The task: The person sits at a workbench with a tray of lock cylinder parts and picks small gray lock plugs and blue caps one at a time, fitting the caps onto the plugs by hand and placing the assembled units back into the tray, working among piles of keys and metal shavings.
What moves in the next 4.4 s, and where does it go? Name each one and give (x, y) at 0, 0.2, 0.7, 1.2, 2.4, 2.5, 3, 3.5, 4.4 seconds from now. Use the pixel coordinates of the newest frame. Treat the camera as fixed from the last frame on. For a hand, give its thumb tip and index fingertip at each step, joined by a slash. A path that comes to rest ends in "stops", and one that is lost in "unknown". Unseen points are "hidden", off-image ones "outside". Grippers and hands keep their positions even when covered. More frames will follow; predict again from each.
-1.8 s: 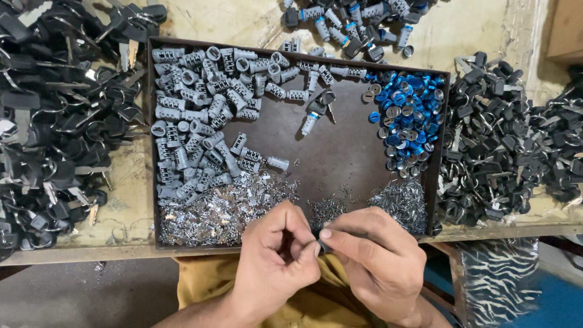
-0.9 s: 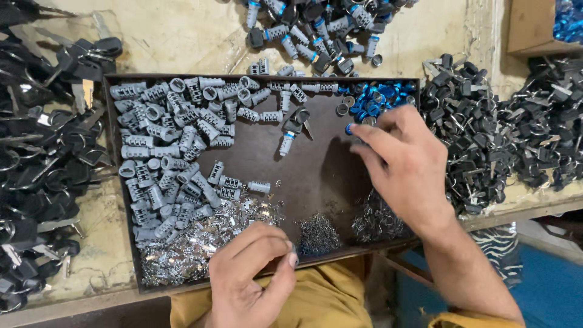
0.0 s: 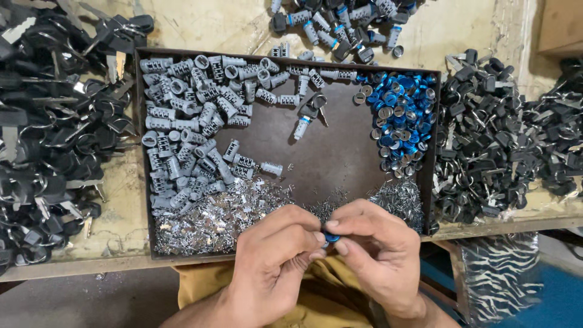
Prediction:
gray lock plug: (323, 241) (306, 244) (282, 220) (268, 211) (288, 247) (286, 247) (291, 251) (296, 254) hidden
blue metal cap: (332, 238) (310, 243) (287, 219) (275, 212) (295, 245) (293, 247) (297, 252) (301, 254) hidden
blue-capped lock plug with black keys: (309, 115) (309, 115) (309, 115) (324, 164) (321, 250) (318, 252) (317, 252) (314, 256) hidden
left hand: (316, 247)/(315, 244) (314, 250)/(304, 210) (283, 225)/(284, 214) (272, 216)/(274, 204) (286, 245)/(295, 230) (283, 245)/(293, 232) (295, 246)/(295, 240) (299, 255)/(298, 242) (259, 229)/(253, 217)
right hand: (336, 244)/(330, 227) (322, 281)/(320, 241) (334, 151)/(343, 119) (338, 191)/(334, 172) (319, 259)/(330, 235) (316, 259)/(327, 238) (318, 255)/(336, 249) (315, 249)/(324, 241) (289, 170)/(287, 159)

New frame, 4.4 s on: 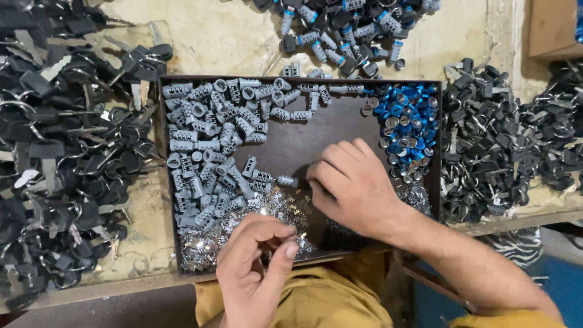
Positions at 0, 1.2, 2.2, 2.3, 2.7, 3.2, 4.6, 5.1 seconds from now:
left hand: (294, 243)/(288, 232) (326, 247)/(321, 250) (345, 256)/(341, 258) (347, 257)/(342, 256) (343, 255)/(340, 258) (341, 251)/(337, 251) (335, 251)/(335, 250) (352, 248)/(352, 249)
right hand: (316, 185)/(315, 176) (352, 209)/(353, 201) (360, 255)/(360, 251) (360, 255)/(359, 251) (359, 255)/(358, 249) (355, 252)/(356, 244) (438, 219)/(439, 211) (365, 253)/(378, 245)

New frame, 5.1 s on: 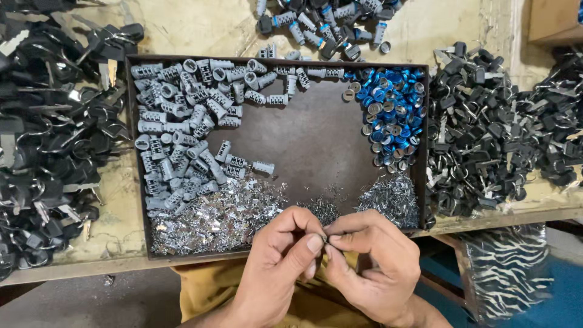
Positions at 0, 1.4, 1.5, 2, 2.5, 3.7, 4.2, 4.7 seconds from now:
gray lock plug: (263, 168) (291, 201) (291, 220) (316, 237) (310, 245) (315, 234) (281, 228) (305, 224)
left hand: (315, 238)/(317, 240) (248, 228)/(248, 231) (260, 230)/(260, 233) (293, 243)/(288, 246) (303, 248)/(287, 248) (312, 247)/(309, 233) (272, 227)/(269, 219) (300, 235)/(294, 226)
right hand: (327, 243)/(339, 235) (287, 206)/(274, 188) (290, 228)/(283, 212) (309, 237)/(311, 225) (316, 236)/(316, 230) (312, 240)/(327, 227) (344, 97)/(336, 85) (319, 230)/(312, 212)

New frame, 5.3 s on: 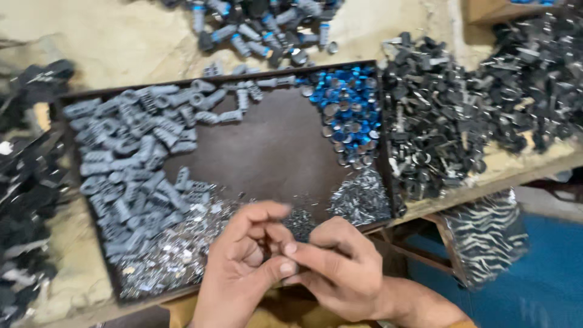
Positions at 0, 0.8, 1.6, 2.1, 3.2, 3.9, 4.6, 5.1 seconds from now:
gray lock plug: (280, 239) (277, 237) (268, 254) (261, 233) (257, 135) stops
blue metal cap: (290, 237) (283, 237) (275, 253) (272, 231) (256, 124) stops
pair of black-headed keys on a ring: hidden (519, 127) (323, 249) (294, 229) (262, 105) stops
left hand: (291, 262)/(280, 219) (283, 239)/(287, 227) (269, 251)/(268, 240) (259, 248)/(243, 225) (271, 281)/(265, 279) (250, 257)/(243, 260) (268, 244)/(264, 248) (276, 248)/(278, 250)
right hand: (285, 271)/(290, 246) (519, 123)/(535, 128) (320, 253)/(317, 237) (287, 230)/(277, 214) (273, 280)/(279, 269) (294, 183)/(288, 174) (289, 230)/(285, 222) (286, 248)/(291, 239)

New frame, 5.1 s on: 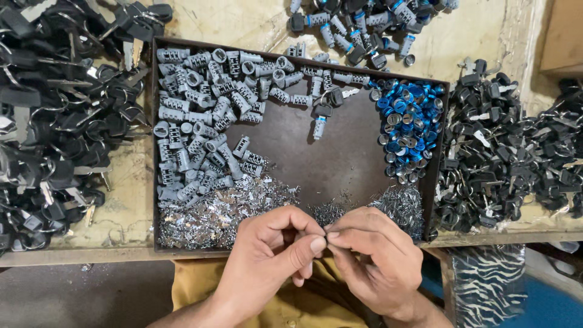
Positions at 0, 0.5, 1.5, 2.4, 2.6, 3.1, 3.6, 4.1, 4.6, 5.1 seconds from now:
left hand: (317, 240)/(318, 243) (320, 239)/(315, 243) (319, 224)/(313, 229) (283, 220)/(282, 221) (292, 230)/(289, 230) (318, 237)/(314, 240) (318, 238)/(312, 241) (319, 229)/(315, 235) (319, 231)/(314, 237) (307, 242)/(307, 242)
right hand: (331, 243)/(341, 235) (336, 239)/(338, 230) (337, 231)/(337, 224) (329, 202)/(326, 193) (326, 195)/(329, 186) (329, 239)/(333, 231) (334, 236)/(334, 227) (338, 229)/(335, 219) (352, 220)/(355, 206) (418, 229)/(419, 219)

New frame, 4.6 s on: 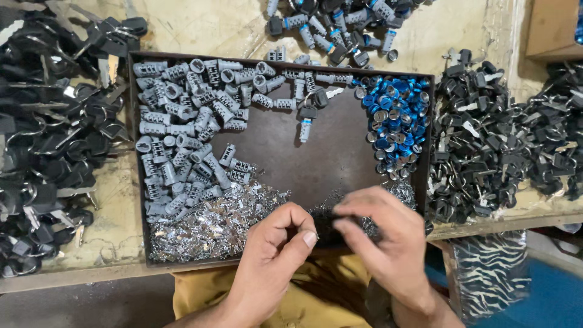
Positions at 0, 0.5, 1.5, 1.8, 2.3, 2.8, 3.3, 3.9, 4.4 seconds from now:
gray lock plug: (236, 126) (236, 126) (236, 126) (236, 126) (236, 126) (236, 126) (236, 126) (275, 185) (308, 235)
left hand: (312, 235)/(307, 242) (301, 246)/(302, 246) (331, 248)/(330, 250) (333, 250)/(330, 250) (330, 248)/(325, 249) (324, 239)/(319, 242) (285, 224)/(281, 229) (258, 228)/(254, 234) (285, 240)/(282, 244)
right hand: (343, 222)/(346, 208) (412, 225)/(412, 215) (342, 253)/(354, 247) (339, 254)/(351, 245) (335, 249)/(350, 243) (334, 243)/(341, 236) (327, 186)/(328, 169) (226, 134)/(202, 119) (308, 238)/(296, 220)

